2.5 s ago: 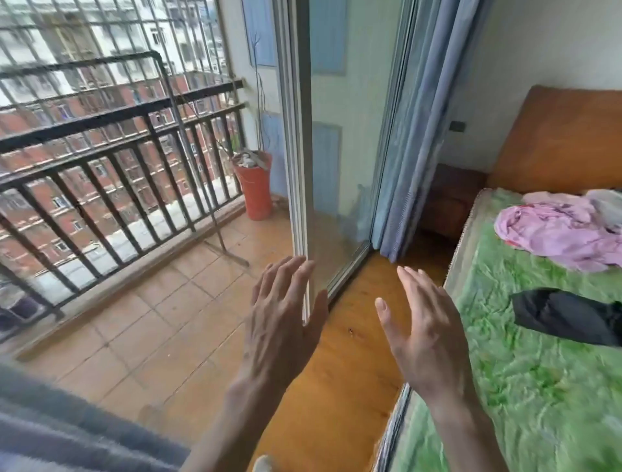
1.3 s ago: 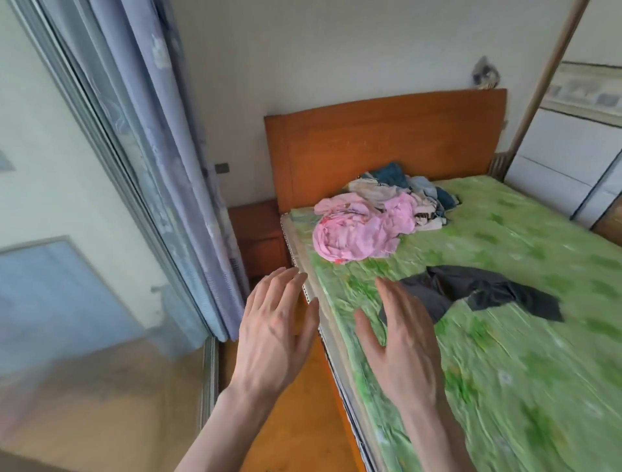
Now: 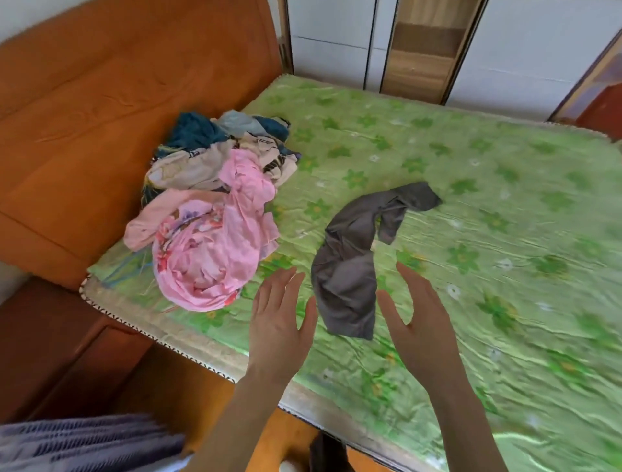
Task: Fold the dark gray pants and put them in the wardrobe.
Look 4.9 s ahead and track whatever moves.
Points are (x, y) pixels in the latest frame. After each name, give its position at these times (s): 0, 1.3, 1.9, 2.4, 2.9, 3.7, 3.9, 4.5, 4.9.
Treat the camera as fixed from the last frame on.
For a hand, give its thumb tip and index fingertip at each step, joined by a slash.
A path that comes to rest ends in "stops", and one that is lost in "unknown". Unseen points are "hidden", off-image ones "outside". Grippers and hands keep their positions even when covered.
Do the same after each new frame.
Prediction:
dark gray pants: (350, 248) (357, 241) (372, 233) (441, 199) (456, 190) (401, 182) (396, 183) (511, 50) (541, 16)
left hand: (307, 296)/(299, 277) (361, 269)/(369, 250) (360, 241)/(349, 246) (381, 178)/(371, 182) (508, 151)/(488, 134) (377, 123)/(382, 107) (365, 127)/(371, 116) outside outside
right hand: (381, 292)/(396, 262) (364, 316)/(369, 320) (429, 286)/(430, 286) (499, 151)/(494, 144) (510, 94)/(530, 70) (498, 236)/(507, 236) (520, 221)/(524, 220) outside unknown

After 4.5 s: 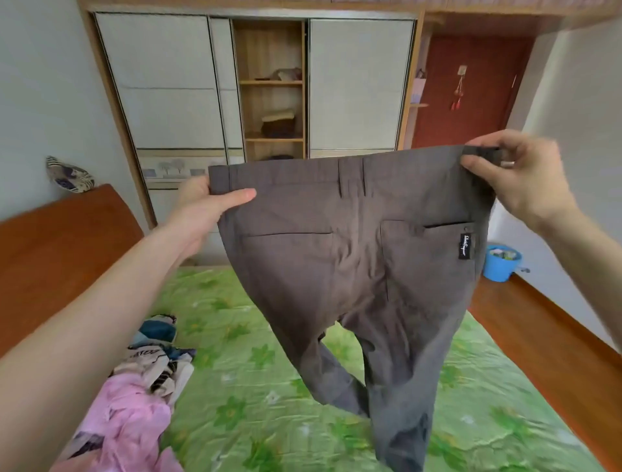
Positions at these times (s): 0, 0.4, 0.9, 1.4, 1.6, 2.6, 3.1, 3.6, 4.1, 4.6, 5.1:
dark gray pants: (358, 287) (363, 264) (349, 267) (336, 316) (329, 314) (342, 292) (340, 305) (343, 307) (358, 312) (321, 236) (319, 272)
left hand: (256, 196)/(250, 181) (258, 122)/(263, 121) (278, 161)/(276, 160) (327, 162)/(327, 172) (343, 155)/(338, 174) (303, 168)/(300, 163) (310, 177)/(307, 174) (328, 214)/(312, 199) (296, 246)/(301, 234) (300, 113)/(297, 105) (290, 243)/(283, 236)
right hand: (464, 160)/(466, 150) (470, 104)/(490, 103) (441, 132)/(445, 134) (344, 147)/(349, 184) (354, 154)/(311, 177) (382, 168)/(385, 146) (401, 176)/(413, 179) (373, 192)/(367, 189) (381, 226)/(367, 226) (352, 103)/(361, 90) (344, 239)/(354, 232)

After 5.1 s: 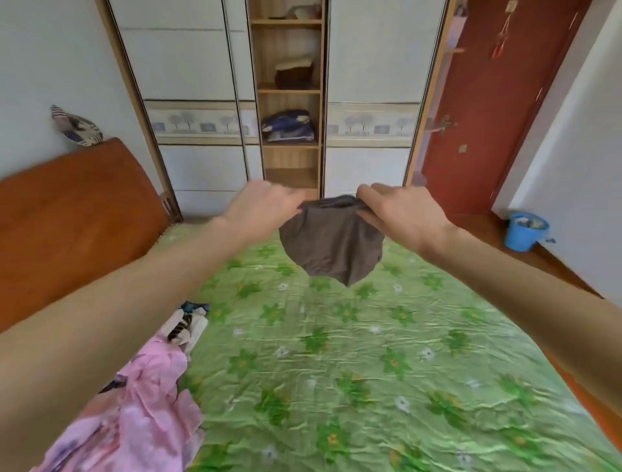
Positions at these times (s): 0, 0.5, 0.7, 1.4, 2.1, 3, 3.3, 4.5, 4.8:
dark gray pants: (330, 241) (338, 394) (335, 417) (336, 461) (336, 461) (335, 450) (335, 444) (339, 435) (338, 431)
left hand: (300, 209)/(292, 201) outside outside outside outside outside outside outside/(319, 468) outside
right hand: (361, 206)/(373, 198) outside outside outside outside outside outside outside outside

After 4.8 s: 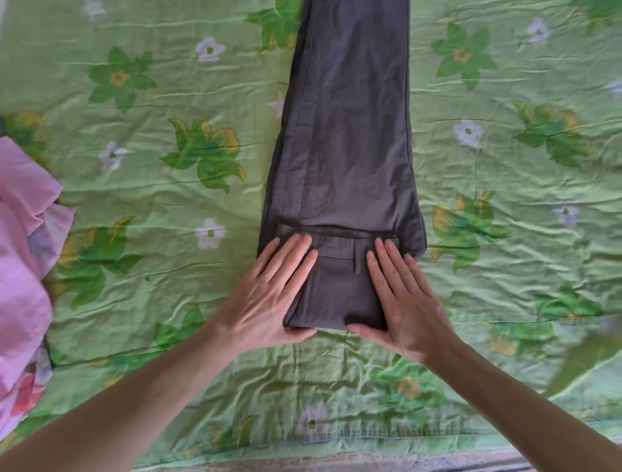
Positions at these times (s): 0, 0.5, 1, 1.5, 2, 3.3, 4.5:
dark gray pants: (345, 180) (343, 183) (351, 230) (355, 220) (352, 220) (355, 228) (352, 196)
left hand: (314, 323)/(306, 248) (279, 312)/(302, 260) (306, 353)/(302, 359) (293, 271)/(292, 258) (327, 291)/(330, 257) (316, 329)/(325, 272) (331, 241)/(326, 209)
right hand: (351, 317)/(378, 252) (376, 316)/(371, 269) (425, 365)/(428, 361) (423, 275)/(419, 293) (406, 293)/(423, 260) (405, 344)/(394, 301) (402, 220)/(438, 184)

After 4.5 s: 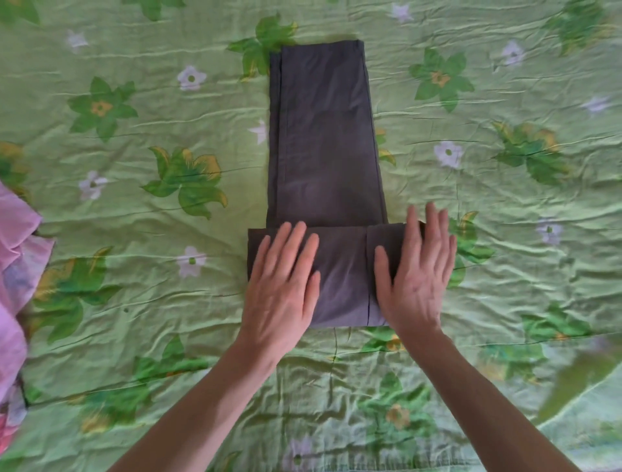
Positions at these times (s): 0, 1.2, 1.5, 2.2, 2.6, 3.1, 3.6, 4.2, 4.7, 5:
dark gray pants: (330, 224) (330, 223) (328, 241) (327, 268) (324, 265) (327, 263) (326, 261) (327, 318) (312, 267) (312, 263)
left hand: (312, 268)/(307, 235) (283, 326)/(298, 262) (297, 331)/(308, 288) (273, 274)/(270, 261) (272, 275)/(250, 251) (312, 338)/(307, 276) (297, 346)/(304, 280) (269, 348)/(295, 316) (249, 254)/(226, 241) (315, 277)/(300, 242)
right hand: (384, 245)/(417, 209) (372, 333)/(371, 254) (395, 338)/(376, 286) (387, 265)/(408, 227) (371, 284)/(380, 239) (355, 302)/(357, 257) (369, 339)/(359, 268) (400, 347)/(402, 294) (375, 221)/(380, 215) (327, 265)/(336, 220)

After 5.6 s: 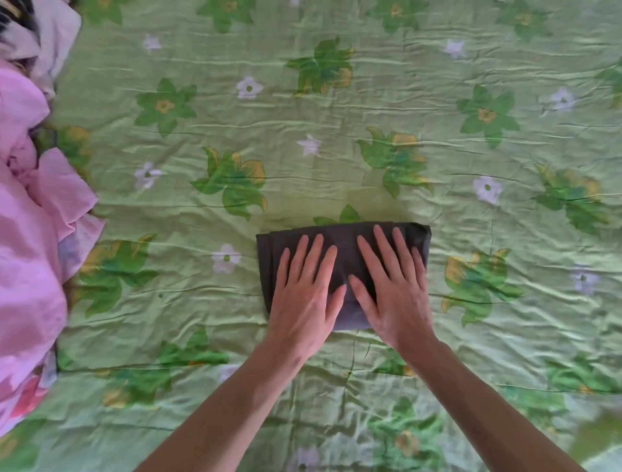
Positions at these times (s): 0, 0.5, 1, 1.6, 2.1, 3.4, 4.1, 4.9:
left hand: (340, 283)/(327, 245) (309, 262)/(278, 269) (305, 270)/(294, 261) unknown
right hand: (357, 274)/(369, 236) (384, 248)/(398, 242) (372, 258)/(393, 240) unknown

